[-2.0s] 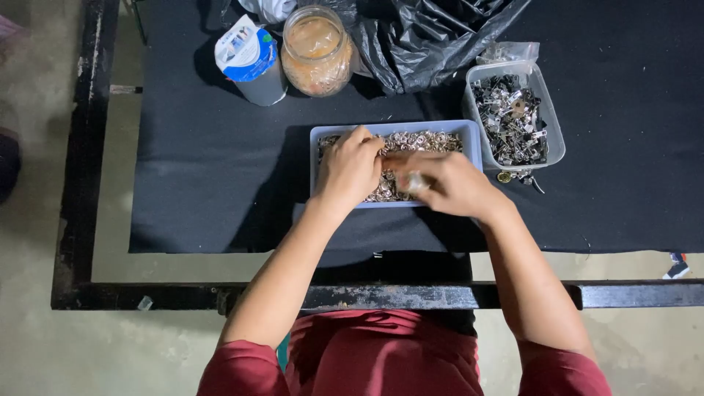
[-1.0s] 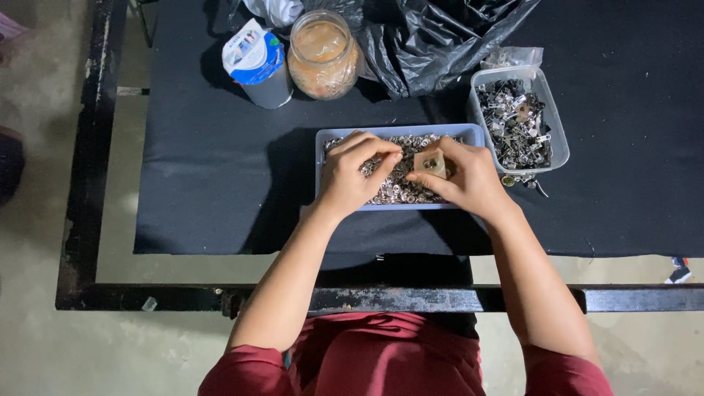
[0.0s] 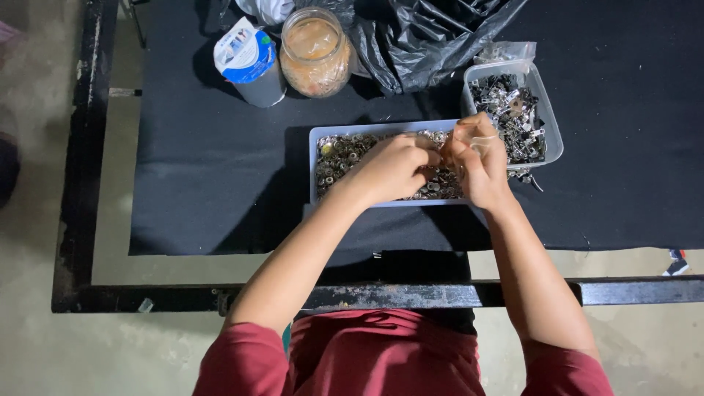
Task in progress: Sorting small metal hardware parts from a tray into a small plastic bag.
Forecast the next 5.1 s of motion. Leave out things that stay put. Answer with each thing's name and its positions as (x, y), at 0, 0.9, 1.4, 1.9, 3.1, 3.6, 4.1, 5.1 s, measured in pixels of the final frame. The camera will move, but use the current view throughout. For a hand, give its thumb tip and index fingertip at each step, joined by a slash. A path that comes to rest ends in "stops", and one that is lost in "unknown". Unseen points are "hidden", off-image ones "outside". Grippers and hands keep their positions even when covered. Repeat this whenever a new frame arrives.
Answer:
small clear plastic bag: (477, 146) (456, 148) (434, 156) (397, 177) (422, 149) (408, 165) (409, 166) (414, 175)
small silver metal ring: hidden hidden (379, 154) (373, 144) (374, 148) (395, 162) hidden hidden
left hand: (427, 174)/(431, 172) (402, 164)/(410, 163) (382, 158)/(386, 148) (374, 148)/(376, 135) (372, 147)/(375, 145) (392, 163)/(397, 163) (387, 162)/(400, 158) (376, 168)/(375, 151)
right hand: (456, 141)/(450, 138) (437, 144)/(434, 142) (421, 164)/(421, 157) (387, 192)/(392, 169) (410, 173)/(419, 133) (400, 177)/(404, 160) (400, 176)/(406, 161) (410, 190)/(403, 168)

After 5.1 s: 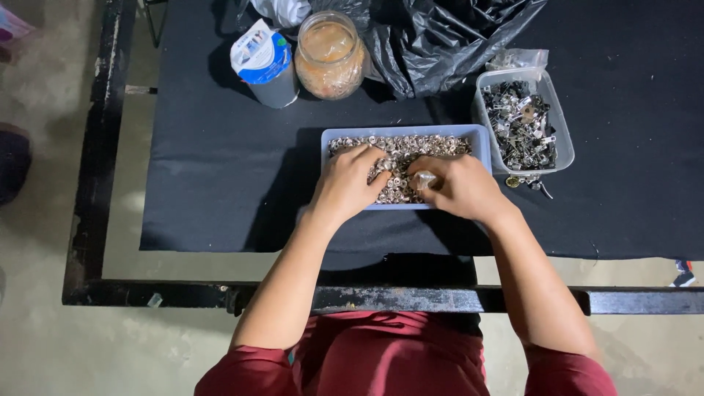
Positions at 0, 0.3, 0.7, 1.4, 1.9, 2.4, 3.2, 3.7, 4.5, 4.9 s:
small clear plastic bag: (424, 180) (432, 168) (424, 181) (428, 161) (415, 176) (418, 166) (395, 159) (380, 149) (377, 155) (375, 165)
left hand: (387, 172)/(386, 155) (391, 168)/(399, 164) (397, 166)/(409, 161) (400, 162)/(405, 158) (405, 168)/(409, 169) (417, 183)/(411, 167) (412, 171)/(403, 151) (392, 160)/(388, 145) (395, 176)/(387, 155) (387, 174)/(383, 173)
right hand: (419, 195)/(412, 173) (418, 182)/(418, 160) (416, 191)/(409, 170) (427, 171)/(424, 163) (409, 185)/(419, 178) (416, 180)/(428, 171) (398, 188)/(408, 176) (445, 204)/(440, 180) (418, 176)/(420, 164) (419, 176)/(425, 166)

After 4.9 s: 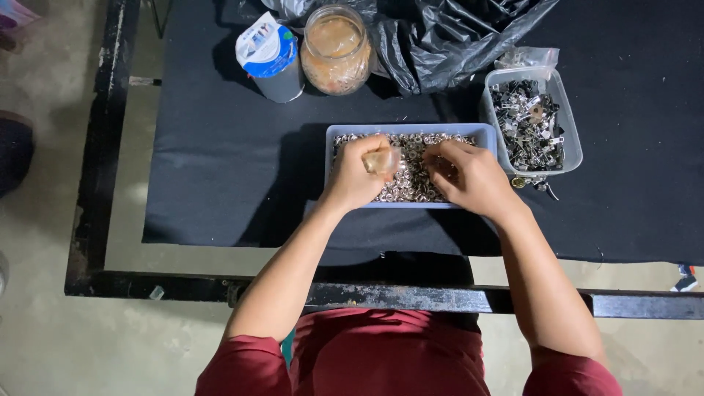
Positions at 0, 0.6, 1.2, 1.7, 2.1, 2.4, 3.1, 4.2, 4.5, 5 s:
small clear plastic bag: (381, 162) (404, 171) (402, 185) (405, 184) (404, 187) (375, 171) stops
left hand: (393, 170)/(388, 170) (409, 181)/(415, 154) (362, 157)/(374, 186) (389, 157)/(420, 149) (393, 170)/(416, 167) (464, 240)/(457, 217) (465, 227)/(460, 172) (440, 192)/(416, 122) (392, 165)/(414, 115) (436, 222)/(469, 165)
right hand: (425, 174)/(432, 164) (421, 180)/(429, 164) (419, 178)/(427, 165) (446, 166)/(437, 144) (433, 164)/(436, 142) (421, 207)/(424, 182) (398, 184)/(423, 121) (391, 214)/(414, 187) (376, 234)/(408, 210) (403, 212)/(421, 236)

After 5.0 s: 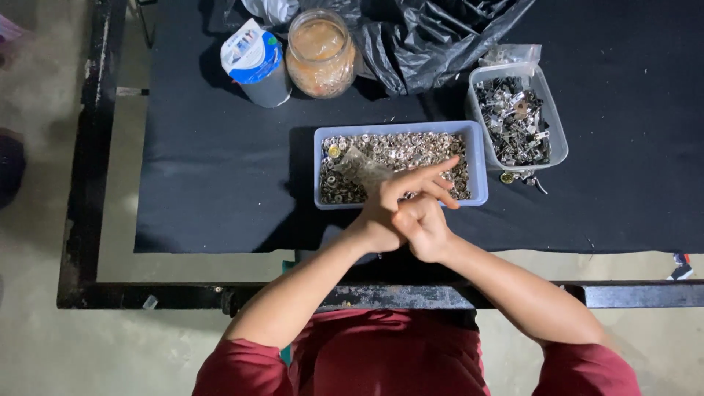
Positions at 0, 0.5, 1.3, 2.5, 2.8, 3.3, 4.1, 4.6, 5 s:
small clear plastic bag: (363, 168) (363, 168) (373, 158) (359, 150) (360, 156) (389, 171) (361, 134) (359, 139) (360, 139)
left hand: (423, 219)/(455, 161) (418, 225)/(446, 167) (383, 171)/(387, 149) (377, 158)/(370, 142) (380, 164)/(375, 148) (409, 182)/(407, 159) (370, 149)/(361, 131) (374, 149)/(366, 138) (378, 150)/(367, 139)
right hand: (393, 211)/(413, 234) (377, 221)/(401, 234) (441, 161)/(418, 118) (396, 167)/(392, 159) (408, 165)/(404, 156) (420, 159)/(429, 147) (401, 184)/(398, 160) (410, 180)/(402, 170) (413, 174)/(405, 165)

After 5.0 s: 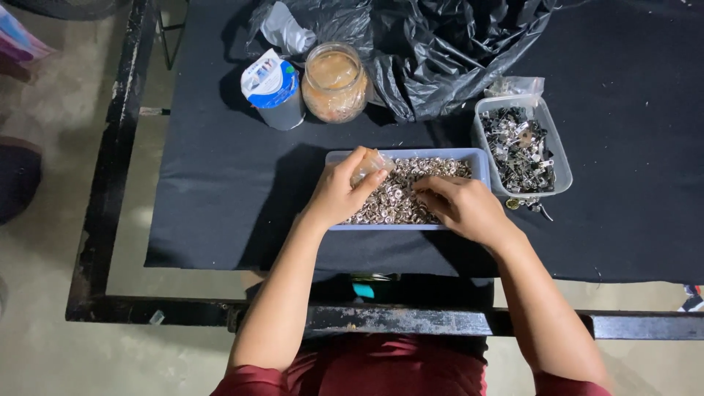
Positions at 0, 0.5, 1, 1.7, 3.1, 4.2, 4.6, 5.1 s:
small clear plastic bag: (372, 166) (373, 166) (375, 163) (374, 169) (381, 172) (380, 177) (385, 188) (397, 190)
left hand: (387, 175)/(377, 164) (388, 173)/(378, 165) (390, 172)/(378, 165) (387, 177)/(379, 169) (396, 182)/(388, 163) (392, 187)/(387, 173) (396, 195)/(395, 179) (410, 198)/(411, 181)
right hand: (421, 199)/(413, 190) (422, 204)/(422, 189) (420, 198)/(421, 191) (422, 195)/(416, 188) (395, 199)/(394, 186) (423, 190)/(416, 184) (416, 186)/(413, 182) (416, 188)/(413, 188)

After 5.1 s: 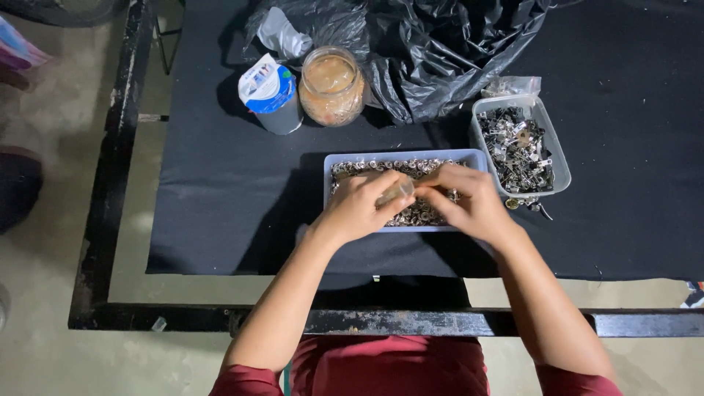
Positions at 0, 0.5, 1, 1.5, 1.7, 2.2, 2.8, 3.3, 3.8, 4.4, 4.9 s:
small clear plastic bag: (396, 192) (455, 180) (500, 168) (474, 179) (464, 183) (428, 206) (431, 199) (426, 203) (417, 209) (428, 185) (418, 186)
left hand: (409, 200)/(410, 183) (465, 193)/(466, 167) (459, 218)/(445, 206) (450, 201)/(440, 200) (438, 201)/(437, 197) (407, 192)/(416, 184) (399, 197)/(402, 191) (400, 205)/(400, 195) (395, 193)/(396, 188) (396, 193)/(405, 188) (397, 190)/(401, 184)
right hand: (415, 190)/(412, 190) (447, 195)/(432, 159) (469, 177)/(486, 154) (448, 187)/(457, 176) (442, 200)/(448, 179) (425, 223)/(428, 205) (421, 209)/(422, 190) (417, 211)/(425, 200) (417, 219)/(414, 200) (421, 208)/(431, 171) (420, 201)/(419, 179)

